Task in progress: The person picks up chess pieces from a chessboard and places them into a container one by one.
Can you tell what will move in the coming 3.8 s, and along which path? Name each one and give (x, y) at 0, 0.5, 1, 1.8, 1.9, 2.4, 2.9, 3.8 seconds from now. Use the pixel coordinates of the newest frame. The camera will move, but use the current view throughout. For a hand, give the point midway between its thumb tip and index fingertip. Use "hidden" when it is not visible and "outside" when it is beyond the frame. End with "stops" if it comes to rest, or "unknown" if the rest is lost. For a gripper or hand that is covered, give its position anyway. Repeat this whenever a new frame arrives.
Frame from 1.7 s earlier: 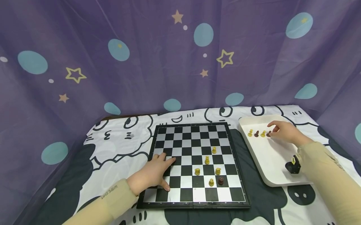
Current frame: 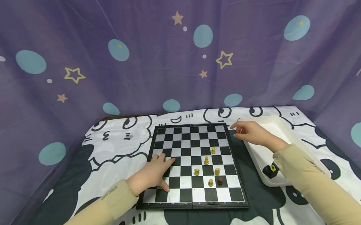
yellow pawn: (213, 151) (213, 151) (213, 151) (213, 150) (213, 150) (212, 150) (213, 145) (235, 126)
right hand: (228, 133) (214, 141) (209, 144) (207, 152) (207, 152) (208, 153) (208, 147) (229, 129)

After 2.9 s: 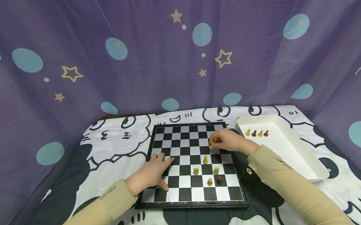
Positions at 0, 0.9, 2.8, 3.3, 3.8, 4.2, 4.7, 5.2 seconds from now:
yellow pawn: (212, 144) (234, 126) (250, 136) (251, 138) (251, 140) stops
right hand: (207, 147) (228, 128) (245, 140) (244, 142) (246, 142) (248, 140) (249, 138) (244, 138)

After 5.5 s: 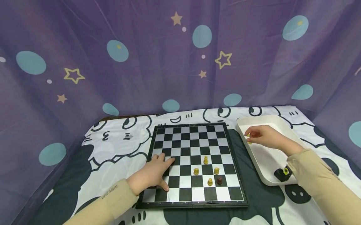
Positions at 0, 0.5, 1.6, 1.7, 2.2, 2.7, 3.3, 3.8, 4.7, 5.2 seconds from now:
yellow rook: (216, 171) (216, 171) (216, 171) (216, 171) (216, 171) (216, 171) (216, 169) (217, 159) (231, 145) (248, 135)
right hand: (242, 139) (231, 145) (211, 170) (210, 172) (210, 174) (210, 173) (211, 172) (211, 161) (226, 147) (243, 137)

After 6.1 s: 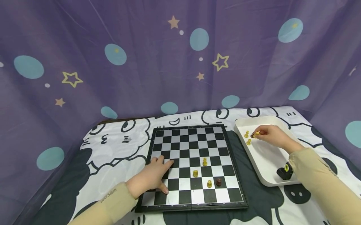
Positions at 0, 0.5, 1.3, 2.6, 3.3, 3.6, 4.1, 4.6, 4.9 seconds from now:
yellow rook: (256, 134) (256, 138) (255, 140) stops
right hand: (251, 136) (250, 139) (249, 142) (249, 138) (234, 137) (224, 139) (207, 145) (197, 156) (197, 161)

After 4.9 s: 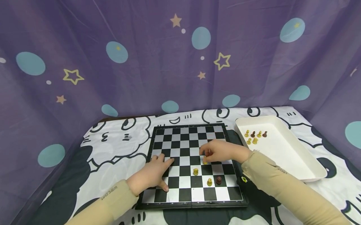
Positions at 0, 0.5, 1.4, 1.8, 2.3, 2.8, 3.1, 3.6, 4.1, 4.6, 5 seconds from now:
tall yellow chess piece: (205, 161) (204, 160) (205, 160) (204, 155) (208, 151) (219, 151) (229, 144) (247, 135) (258, 135) (260, 136) (261, 138)
right hand: (197, 160) (198, 162) (199, 162) (199, 156) (203, 152) (214, 152) (225, 145) (243, 135) (253, 134) (257, 135) (257, 137)

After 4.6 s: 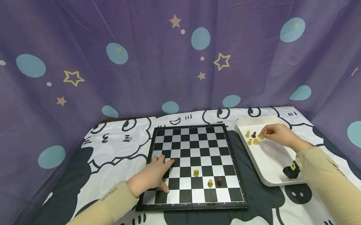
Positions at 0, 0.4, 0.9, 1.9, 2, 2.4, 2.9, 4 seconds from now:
right hand: (257, 135) (258, 137) (258, 139) (260, 136) (260, 136) (258, 134) (254, 132) (226, 150)

